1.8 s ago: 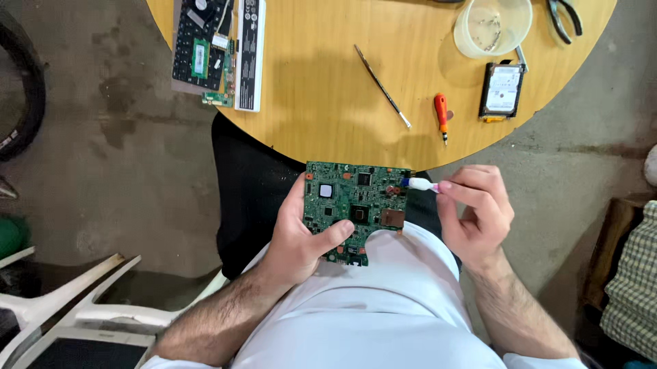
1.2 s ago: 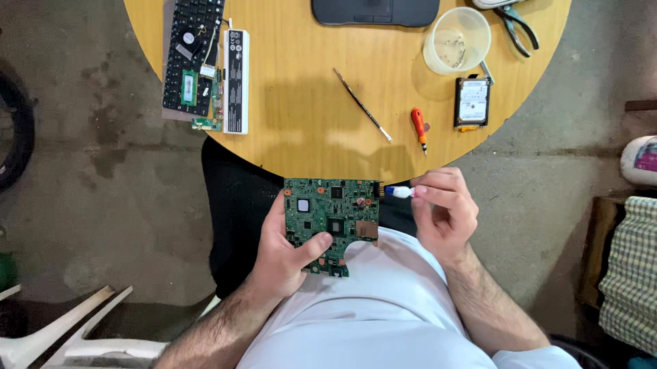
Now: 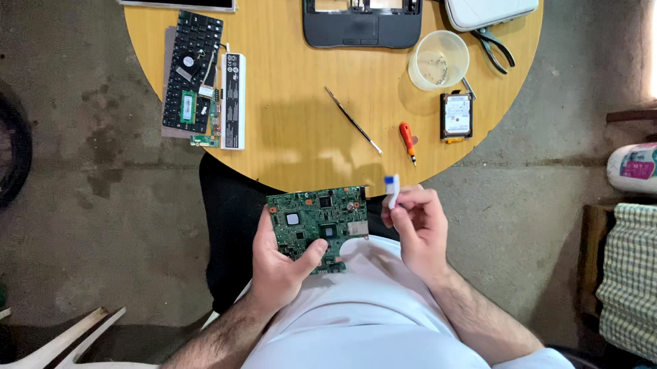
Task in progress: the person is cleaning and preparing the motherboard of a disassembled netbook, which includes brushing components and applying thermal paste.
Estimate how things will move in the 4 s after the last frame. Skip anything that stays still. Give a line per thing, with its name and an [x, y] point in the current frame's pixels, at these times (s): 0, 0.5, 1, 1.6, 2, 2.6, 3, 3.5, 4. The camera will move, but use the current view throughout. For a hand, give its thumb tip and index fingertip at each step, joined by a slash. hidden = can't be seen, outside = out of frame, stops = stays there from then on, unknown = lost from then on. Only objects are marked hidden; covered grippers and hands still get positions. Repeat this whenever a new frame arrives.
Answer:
white and pink toothbrush with blue bristles: [392, 206] [380, 218] [376, 220] [382, 224] [384, 222] [377, 224] [376, 224] [373, 215] [377, 218]
right hand: [396, 207]/[400, 205] [387, 224]/[386, 221] [380, 226]/[379, 230] [386, 232]/[391, 233] [390, 230]/[394, 231] [383, 231]/[386, 233] [382, 231]/[386, 232] [378, 222]/[379, 223] [383, 226]/[386, 227]

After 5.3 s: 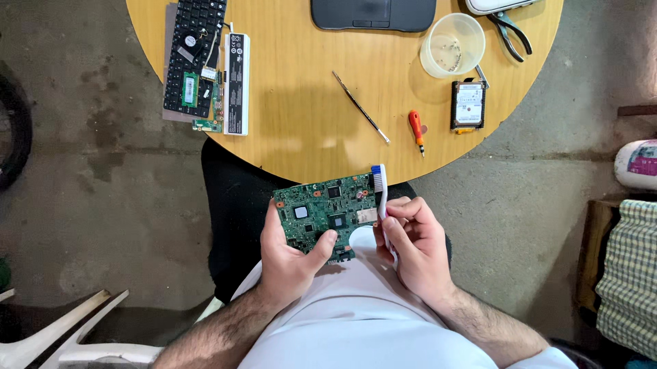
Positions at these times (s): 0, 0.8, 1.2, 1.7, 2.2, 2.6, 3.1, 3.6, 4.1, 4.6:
green netbook motherboard: [326, 215] [327, 215] [328, 215] [326, 213] [326, 213] [328, 220] [326, 217] [330, 219] [350, 228] [342, 191]
white and pink toothbrush with blue bristles: [383, 212] [384, 214] [384, 214] [388, 213] [385, 211] [379, 211] [383, 207] [384, 212] [408, 200] [415, 199]
left hand: [332, 230]/[308, 199] [333, 231]/[307, 201] [333, 231]/[307, 199] [331, 228]/[306, 200] [331, 229]/[306, 197] [335, 235]/[310, 202] [332, 233]/[307, 202] [336, 235]/[309, 200] [351, 238]/[328, 185] [330, 221]/[320, 178]
right hand: [389, 219]/[392, 221] [389, 221]/[393, 223] [390, 222]/[392, 224] [394, 222]/[398, 223] [390, 219]/[394, 221] [384, 218]/[386, 221] [389, 216]/[391, 218] [385, 219]/[390, 222] [404, 206]/[386, 198] [397, 208]/[396, 197]

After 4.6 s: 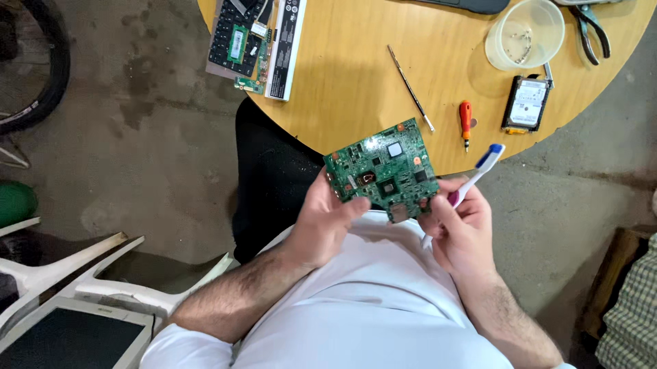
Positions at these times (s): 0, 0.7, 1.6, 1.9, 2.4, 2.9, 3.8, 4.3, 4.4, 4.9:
green netbook motherboard: [384, 172] [390, 212] [370, 211] [368, 208] [368, 215] [367, 224] stops
white and pink toothbrush with blue bristles: [459, 193] [458, 182] [443, 205] [426, 215] [434, 214] [445, 182] [439, 183] [423, 187] [426, 192] [413, 188]
left hand: [372, 200]/[365, 155] [351, 182]/[372, 172] [379, 217]/[365, 174] [378, 210]/[375, 176] [377, 211]/[374, 174] [378, 217]/[378, 179] [378, 217]/[381, 178] [379, 213]/[382, 170] [380, 216]/[382, 174] [379, 218]/[381, 180]
right hand: [437, 199]/[437, 188] [435, 191]/[427, 188] [438, 203]/[424, 181] [432, 216]/[426, 211] [431, 215]/[429, 217] [448, 183]/[446, 187] [440, 187]/[439, 191] [425, 189]/[420, 191] [428, 195]/[424, 200] [426, 190]/[418, 190]

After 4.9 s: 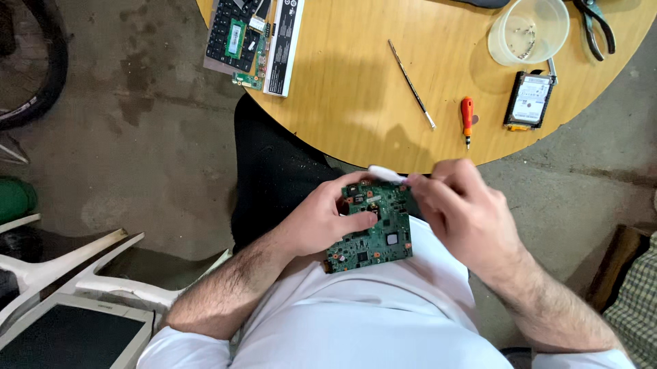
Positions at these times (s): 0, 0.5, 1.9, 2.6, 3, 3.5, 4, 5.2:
green netbook motherboard: [368, 227] [365, 227] [367, 224] [368, 224] [368, 223] [374, 226] [373, 184] [352, 179]
white and pink toothbrush with blue bristles: [415, 184] [412, 194] [441, 182] [431, 217] [433, 171] [431, 197] [430, 187] [433, 180]
left hand: [380, 215]/[382, 176] [378, 217]/[384, 175] [371, 215]/[379, 186] [374, 217]/[381, 184] [373, 217]/[383, 184] [373, 217]/[391, 181] [350, 221]/[367, 142] [330, 185]/[349, 148]
right hand: [427, 187]/[419, 187] [414, 193]/[418, 205] [441, 185]/[451, 197] [433, 212]/[440, 222] [436, 173]/[426, 172] [408, 215]/[409, 206] [413, 194]/[417, 192] [433, 181]/[434, 185]

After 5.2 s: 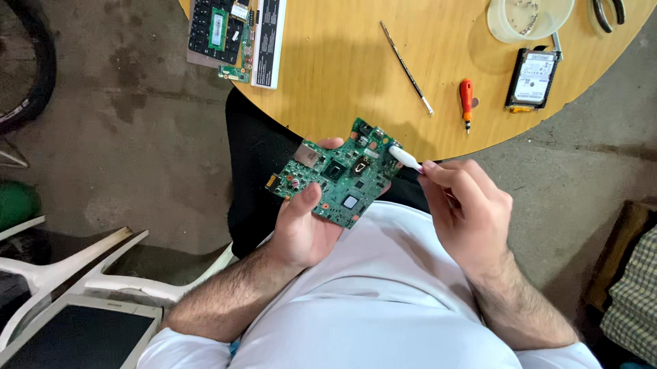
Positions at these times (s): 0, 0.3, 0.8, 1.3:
white and pink toothbrush with blue bristles: [428, 172] [413, 183] [407, 167] [422, 174]
right hand: [429, 174]/[429, 178] [413, 183]/[413, 182] [409, 166]/[408, 169] [418, 173]/[416, 181]

